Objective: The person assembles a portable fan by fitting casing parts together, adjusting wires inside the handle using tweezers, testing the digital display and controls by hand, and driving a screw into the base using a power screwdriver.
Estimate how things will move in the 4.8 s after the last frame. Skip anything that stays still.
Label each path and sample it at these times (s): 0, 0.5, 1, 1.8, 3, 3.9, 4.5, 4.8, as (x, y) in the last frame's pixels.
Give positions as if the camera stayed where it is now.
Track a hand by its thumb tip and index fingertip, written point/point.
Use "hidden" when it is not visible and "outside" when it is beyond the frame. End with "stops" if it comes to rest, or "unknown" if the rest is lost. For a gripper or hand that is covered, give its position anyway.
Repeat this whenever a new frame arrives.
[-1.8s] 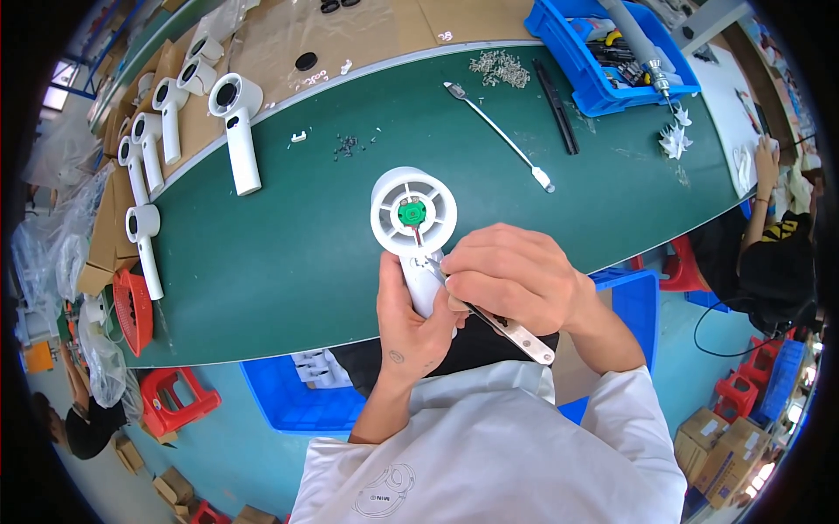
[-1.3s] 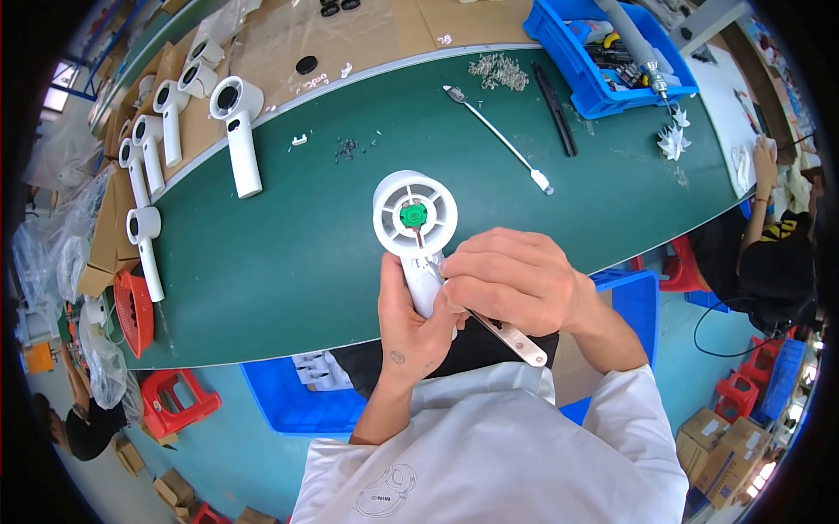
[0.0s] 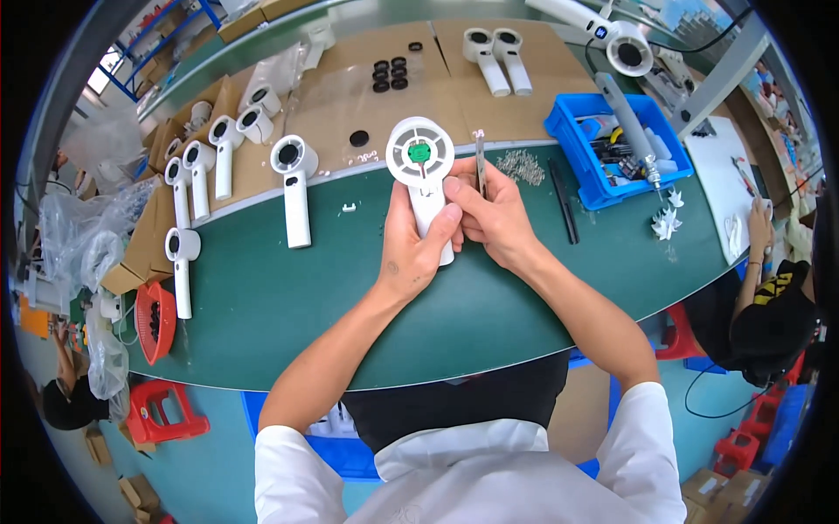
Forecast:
white handheld fan with exposed green circuit board: (425, 183) (422, 186) (420, 190) (406, 193) (418, 192) (413, 191) (423, 195) (427, 194)
metal tweezers: (481, 170) (475, 175) (474, 178) (459, 187) (497, 170) (509, 164) (489, 231) (485, 232)
left hand: (457, 208)/(440, 173) (455, 210)/(438, 184) (453, 212)/(437, 186) (438, 214)/(422, 186) (448, 212)/(429, 203) (446, 209)/(427, 198) (449, 217)/(431, 204) (452, 217)/(435, 204)
right hand: (448, 184)/(441, 180) (447, 182)/(438, 183) (446, 184)/(438, 187) (430, 195)/(421, 195) (535, 145)/(484, 149) (504, 165)/(500, 149) (460, 227)/(459, 213) (457, 229)/(456, 213)

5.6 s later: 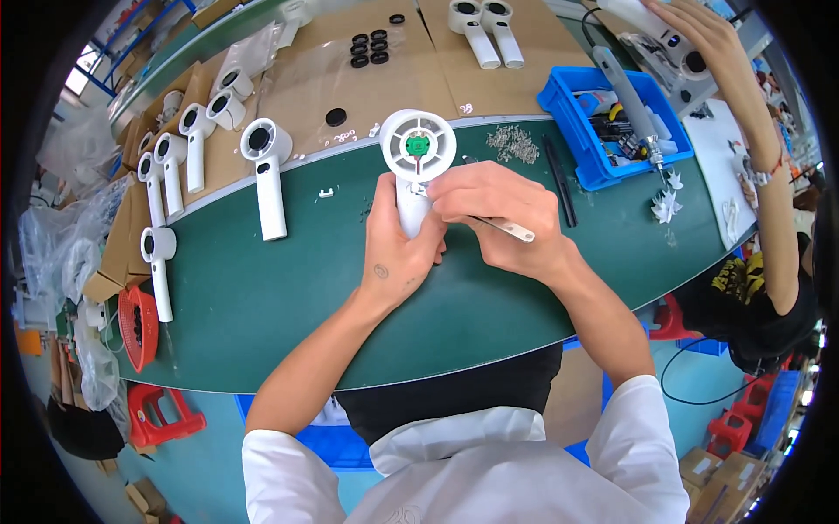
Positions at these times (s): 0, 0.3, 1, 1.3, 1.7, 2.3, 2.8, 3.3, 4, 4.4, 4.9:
white handheld fan with exposed green circuit board: (417, 179) (418, 181) (414, 179) (401, 175) (406, 177) (411, 179) (411, 180) (408, 178) (393, 174) (393, 175) (381, 173)
metal tweezers: (485, 217) (487, 217) (480, 215) (494, 223) (478, 226) (474, 232) (472, 243) (478, 222) (517, 141) (466, 156) (452, 170)
left hand: (441, 208)/(425, 186) (446, 208)/(427, 187) (443, 207)/(426, 186) (436, 201)/(417, 181) (436, 204)/(419, 185) (435, 204)/(420, 187) (441, 202)/(419, 184) (437, 201)/(419, 185) (433, 194)/(411, 178) (432, 194)/(410, 175) unknown
right hand: (454, 215)/(448, 207) (456, 213)/(451, 208) (454, 210)/(443, 203) (454, 214)/(458, 198) (443, 218)/(443, 203) (440, 224)/(436, 211) (449, 232)/(435, 217) (444, 214)/(440, 201) (526, 129)/(494, 114) (460, 165)/(441, 149) (446, 180)/(430, 156)

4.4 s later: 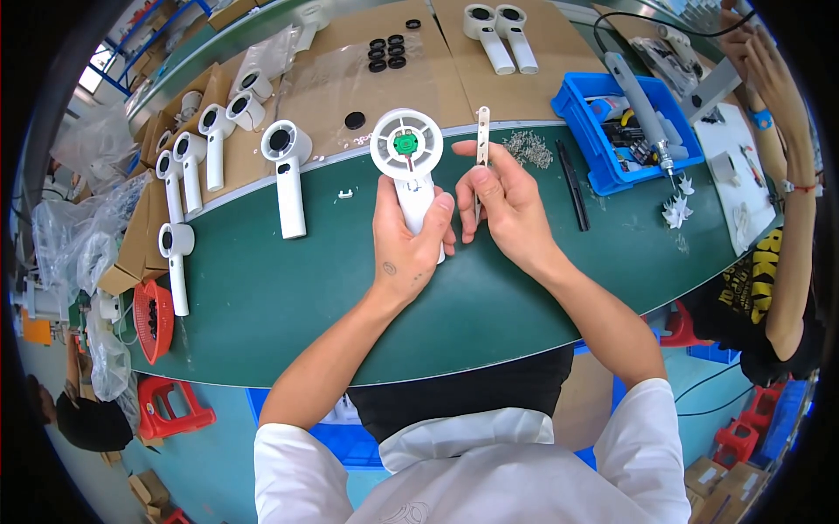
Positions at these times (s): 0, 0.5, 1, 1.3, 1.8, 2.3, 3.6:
white handheld fan with exposed green circuit board: (410, 177) (399, 175) (388, 174) (386, 171) (259, 192) (197, 247) (193, 258)
metal tweezers: (481, 160) (468, 173) (467, 175) (471, 174) (475, 174) (470, 169) (466, 172)
right hand: (475, 168)/(457, 153) (461, 182)/(446, 159) (460, 182)/(444, 161) (463, 180)/(448, 159) (470, 180)/(450, 158) (466, 174)/(447, 152) (464, 174)/(445, 161)

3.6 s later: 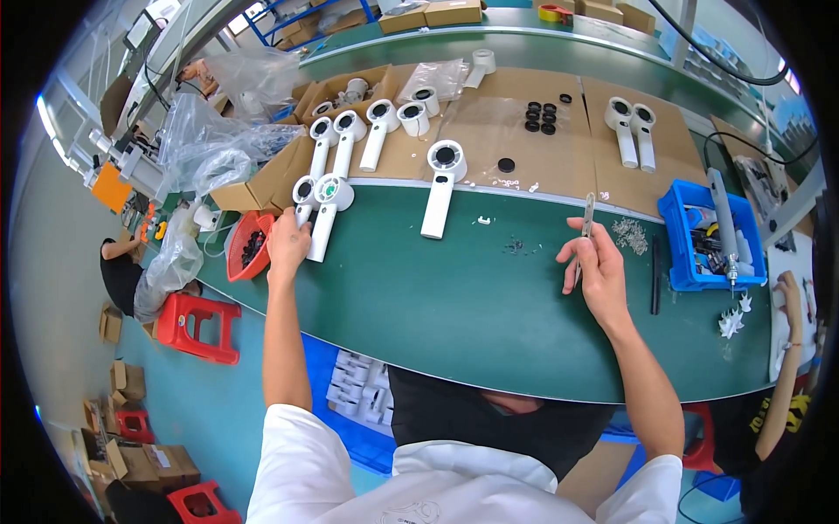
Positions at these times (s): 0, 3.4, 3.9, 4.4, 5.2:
metal tweezers: (585, 236) (717, 348) stops
white handheld fan with lit digital display: hidden (727, 221) (727, 221) (744, 243) (701, 289)
left hand: (307, 224)/(294, 217) (679, 223)/(669, 225) (660, 237)/(647, 217) (738, 262)/(776, 250) (708, 327)/(709, 297)

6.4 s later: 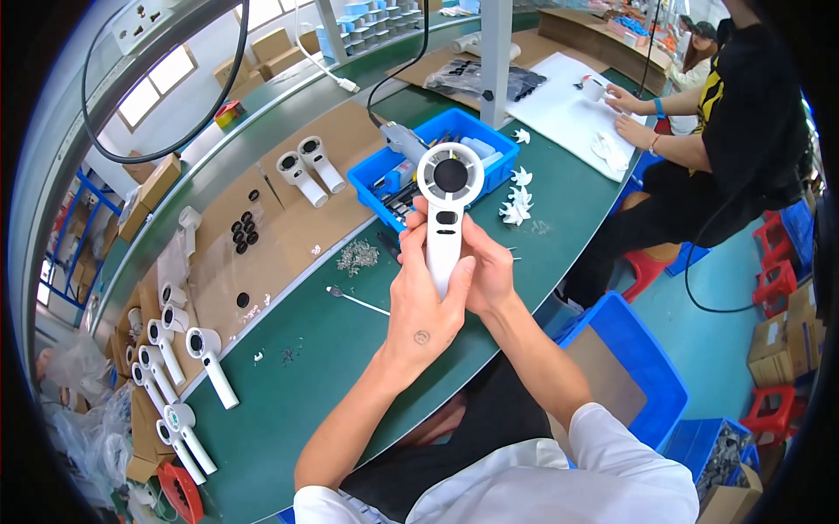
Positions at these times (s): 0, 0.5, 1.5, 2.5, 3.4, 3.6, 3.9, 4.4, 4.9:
white handheld fan with lit digital display: (446, 216) (429, 218) (425, 228) (429, 244) (424, 250) (423, 251) (418, 250) (294, 382) (291, 443)
left hand: (469, 263)/(435, 223) (456, 261)/(420, 221) (391, 238)/(378, 231) (393, 241)/(390, 246) (386, 227)/(371, 206) (386, 229)/(372, 208) (369, 227)/(365, 204) (321, 306)/(323, 282) (319, 303)/(327, 287)
right hand: (469, 217)/(417, 203) (451, 218)/(403, 209) (433, 222)/(399, 226) (426, 235)/(400, 256) (401, 258)/(401, 256) (402, 259)/(401, 257) (405, 255)/(394, 252) (319, 426)/(305, 395) (273, 521)/(264, 487)

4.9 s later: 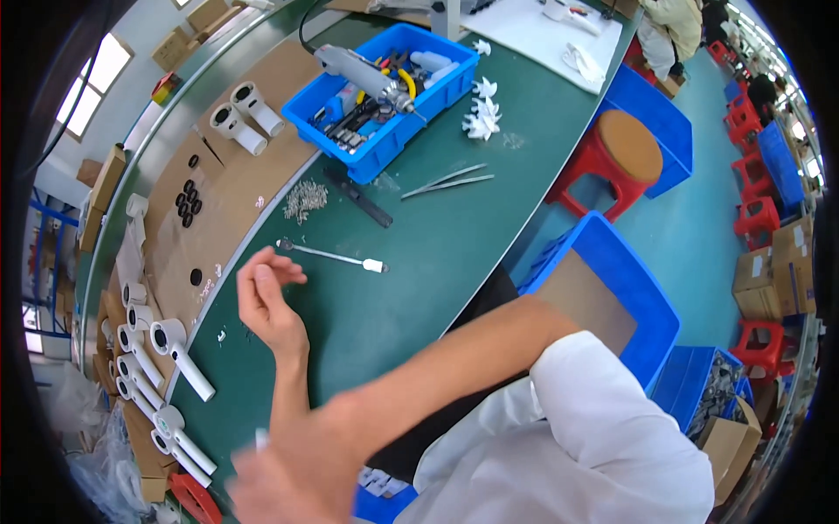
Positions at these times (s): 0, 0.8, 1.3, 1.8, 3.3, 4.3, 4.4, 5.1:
white handheld fan with lit digital display: (262, 443) (129, 515) hidden outside hidden (221, 315) (221, 315) (237, 272)
left hand: (258, 274)/(265, 253) outside/(122, 506) unknown
right hand: outside/(243, 504) (227, 256)/(212, 230) (238, 335)/(223, 326) (239, 340)/(225, 331) (245, 338)/(231, 331) (236, 296)/(236, 303) (237, 297)/(237, 303) (236, 272)/(231, 279)

